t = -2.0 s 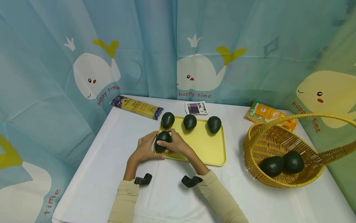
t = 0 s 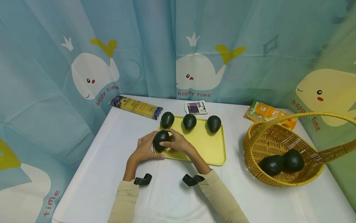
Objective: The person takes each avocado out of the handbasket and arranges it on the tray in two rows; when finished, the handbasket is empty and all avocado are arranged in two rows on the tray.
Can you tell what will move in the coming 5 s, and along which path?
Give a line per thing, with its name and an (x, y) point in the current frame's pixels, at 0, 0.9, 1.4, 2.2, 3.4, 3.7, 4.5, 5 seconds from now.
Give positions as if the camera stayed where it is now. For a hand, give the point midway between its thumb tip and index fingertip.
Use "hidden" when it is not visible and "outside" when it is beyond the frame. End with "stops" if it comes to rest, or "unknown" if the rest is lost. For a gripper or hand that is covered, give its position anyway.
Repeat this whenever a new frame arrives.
right hand: (169, 137) (170, 135) (170, 136) (171, 136) (182, 135) (190, 136) (232, 153) (264, 159)

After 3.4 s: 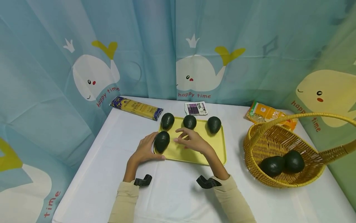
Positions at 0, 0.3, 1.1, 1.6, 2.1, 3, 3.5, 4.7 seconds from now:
dark green avocado: (273, 166) (273, 166) (273, 166) (273, 166) (273, 166) (273, 166) (273, 166) (265, 166)
right hand: (182, 136) (190, 137) (232, 154) (264, 160) (281, 150) (275, 154) (275, 157) (270, 159)

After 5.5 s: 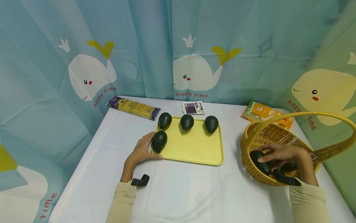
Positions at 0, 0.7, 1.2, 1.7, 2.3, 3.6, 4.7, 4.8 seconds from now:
dark green avocado: (260, 162) (262, 153) (265, 148) (269, 151) (268, 157) (224, 153) (191, 146) (189, 146)
right hand: (266, 155) (269, 147) (272, 144) (277, 147) (275, 151) (230, 147) (198, 141) (196, 141)

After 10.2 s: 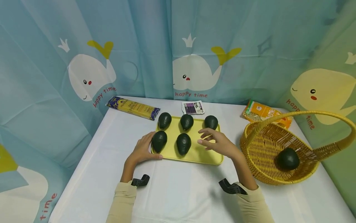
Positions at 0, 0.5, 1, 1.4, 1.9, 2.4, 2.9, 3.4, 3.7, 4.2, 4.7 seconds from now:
dark green avocado: (288, 159) (288, 159) (288, 159) (288, 159) (288, 159) (291, 159) (288, 159) (283, 160) (281, 160) (281, 160) (280, 156)
right hand: (205, 138) (225, 145) (260, 147) (282, 140) (290, 137) (291, 140) (288, 145) (284, 151) stops

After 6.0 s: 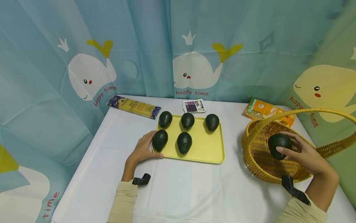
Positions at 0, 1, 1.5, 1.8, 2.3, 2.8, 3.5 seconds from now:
dark green avocado: (280, 146) (265, 153) (248, 155) (235, 152) (218, 147) (214, 145) (214, 146)
right hand: (287, 141) (272, 147) (254, 150) (240, 147) (223, 142) (218, 140) (218, 140)

